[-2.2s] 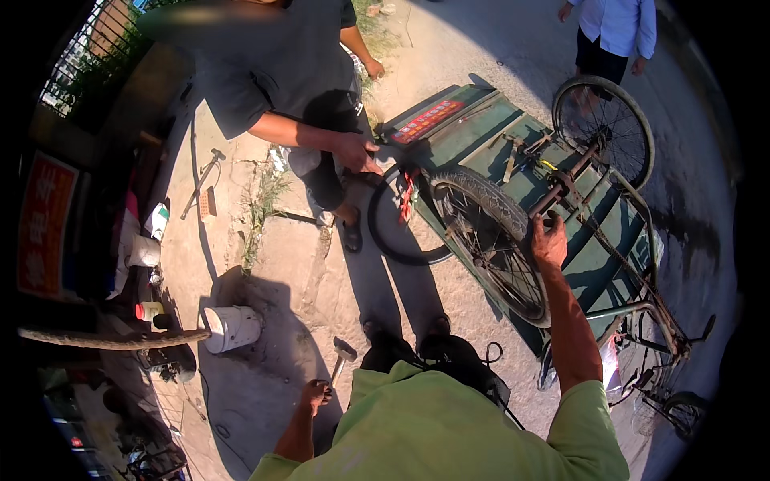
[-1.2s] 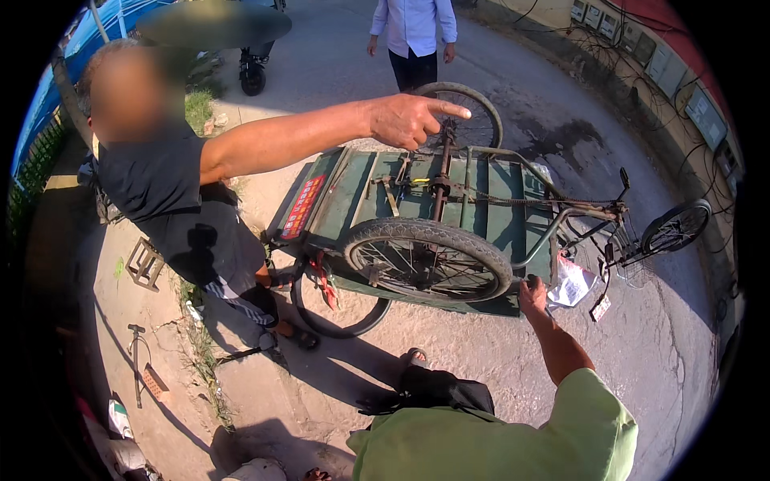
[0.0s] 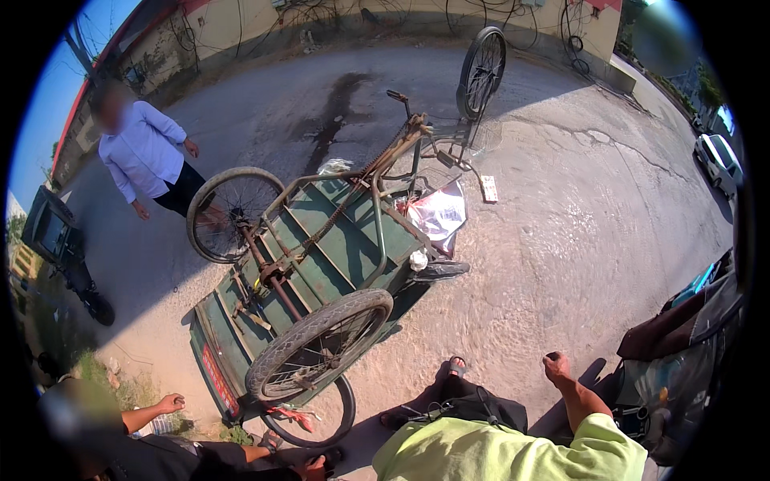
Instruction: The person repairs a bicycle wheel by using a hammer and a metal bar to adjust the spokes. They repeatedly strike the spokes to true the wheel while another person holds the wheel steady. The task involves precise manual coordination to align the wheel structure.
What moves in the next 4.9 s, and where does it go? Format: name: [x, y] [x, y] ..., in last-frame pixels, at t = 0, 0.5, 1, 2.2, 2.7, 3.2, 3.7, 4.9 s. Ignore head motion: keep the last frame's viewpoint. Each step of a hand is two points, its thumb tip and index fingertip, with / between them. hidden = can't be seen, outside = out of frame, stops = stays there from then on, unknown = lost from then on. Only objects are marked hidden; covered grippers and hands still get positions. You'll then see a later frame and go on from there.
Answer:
tricycle front wheel: [481, 75] [481, 75] [481, 75] [481, 75] [475, 73] [459, 94] [469, 83] [459, 90]
left hand: [316, 459]/[320, 462] [373, 424]/[373, 424] [399, 337]/[396, 342] [483, 134]/[480, 136] [475, 50]/[461, 43] [449, 94]/[438, 90] [462, 51]/[447, 52] [475, 57]/[458, 57]
right hand: [545, 359]/[546, 359] [566, 332]/[564, 334] [580, 348]/[578, 349] [602, 221]/[600, 226] [586, 185]/[585, 190] [575, 170]/[574, 176] [568, 152]/[568, 158] [540, 123]/[538, 127]

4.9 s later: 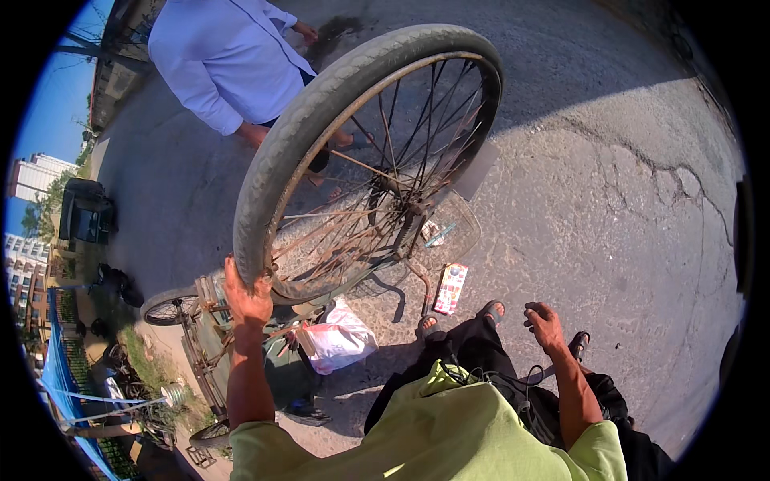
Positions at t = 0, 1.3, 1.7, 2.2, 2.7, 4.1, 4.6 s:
tricycle front wheel: [379, 174] [400, 184] [401, 176] [406, 174] [396, 152] stops
left hand: [270, 272]/[243, 253] [266, 164]/[233, 131] [258, 171]/[224, 146] [263, 200]/[233, 179] [388, 410]/[382, 411] outside outside
right hand: [529, 312]/[527, 308] [575, 310]/[571, 304] [586, 281]/[583, 275] [572, 298]/[571, 294] [555, 279]/[556, 283] [277, 413]/[277, 410] [228, 477]/[221, 475]

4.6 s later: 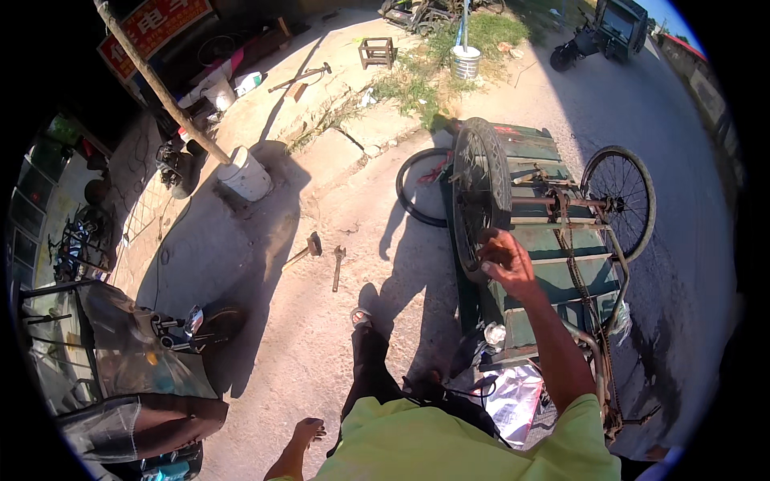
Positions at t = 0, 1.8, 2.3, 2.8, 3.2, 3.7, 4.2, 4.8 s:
adjustable wrench: [338, 267] [340, 273] [344, 268] [298, 257] [250, 318] [288, 247] [341, 276] [424, 317]
left hand: [320, 421]/[321, 422] [345, 279]/[338, 280] [349, 276]/[348, 278] [308, 272]/[306, 272] [257, 321]/[256, 323] [264, 269]/[262, 272] [360, 242]/[356, 242] [422, 323]/[421, 317]

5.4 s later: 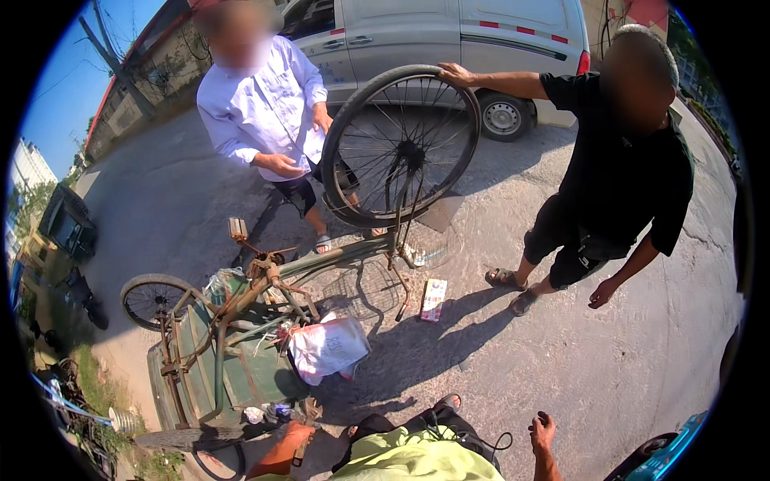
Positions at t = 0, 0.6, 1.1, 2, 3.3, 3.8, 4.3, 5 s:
adjustable wrench: [303, 435] [367, 414] [406, 309] [456, 236] [475, 190] [462, 188] [455, 197] [467, 190]
tricycle front wheel: [404, 149] [404, 149] [404, 149] [404, 149] [455, 139] [449, 139] stops
left hand: [313, 430]/[310, 430] [375, 406]/[374, 410] [416, 303]/[411, 304] [457, 226]/[451, 229] [481, 185]/[480, 190] [464, 183]/[462, 188] [453, 185]/[445, 195] [456, 179]/[455, 189]
right hand: [535, 420]/[539, 414] [560, 278]/[559, 267] [571, 195]/[569, 188] [419, 49]/[411, 49] [470, 79]/[456, 66] [458, 77]/[440, 69] [460, 76]/[442, 69] [463, 79]/[447, 76]

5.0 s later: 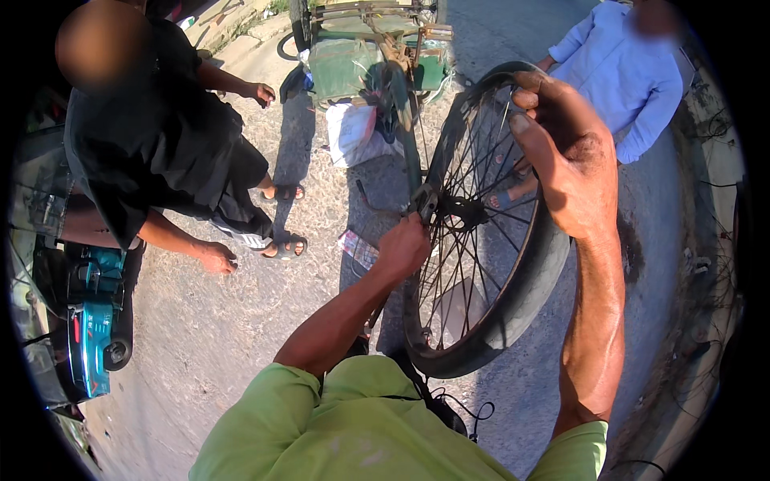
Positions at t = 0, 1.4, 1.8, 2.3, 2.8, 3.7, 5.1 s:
adjustable wrench: [405, 240] [380, 249] [362, 245] [377, 257] [383, 251] [370, 257] [383, 256]
left hand: [426, 229]/[415, 226] [425, 215]/[418, 215] [409, 215]/[397, 204] [414, 229]/[402, 214] [427, 211]/[416, 206] [413, 226]/[399, 214] [428, 214]/[416, 219]
right hand: [516, 122]/[520, 88] [510, 119]/[514, 89] [510, 118]/[515, 91] [514, 120]/[516, 90] [510, 122]/[513, 96] [512, 114]/[514, 86] [511, 107]/[514, 83]

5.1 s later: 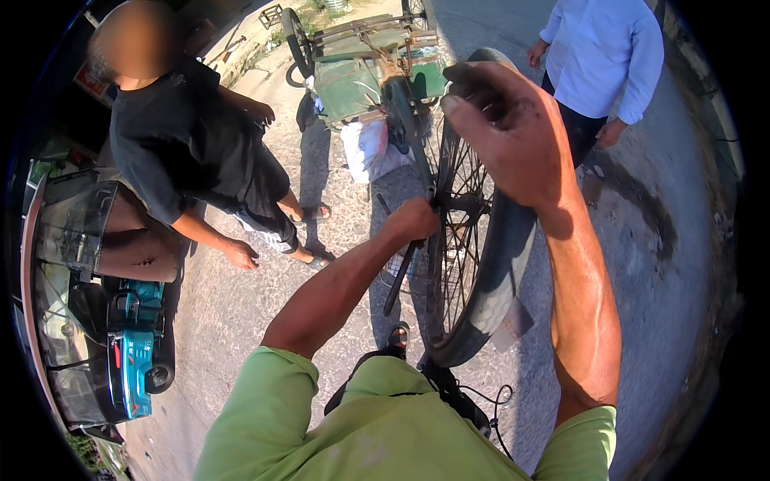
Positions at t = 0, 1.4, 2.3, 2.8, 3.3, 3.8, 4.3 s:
adjustable wrench: [405, 265] [393, 338] [379, 253] [379, 253] [377, 263] [378, 271] [337, 228]
tricycle front wheel: [476, 209] [472, 198] [445, 169] [476, 188] [500, 203] [518, 215] [488, 153]
left hand: [432, 218]/[423, 224] [436, 259]/[443, 256] [440, 195]/[440, 190] [366, 257]/[366, 256] [378, 269]/[379, 263] [375, 277]/[377, 272] [343, 226]/[350, 219]
right hand: [452, 102]/[455, 78] [464, 58]/[464, 36] [496, 46]/[507, 32] [524, 116]/[546, 100] unknown

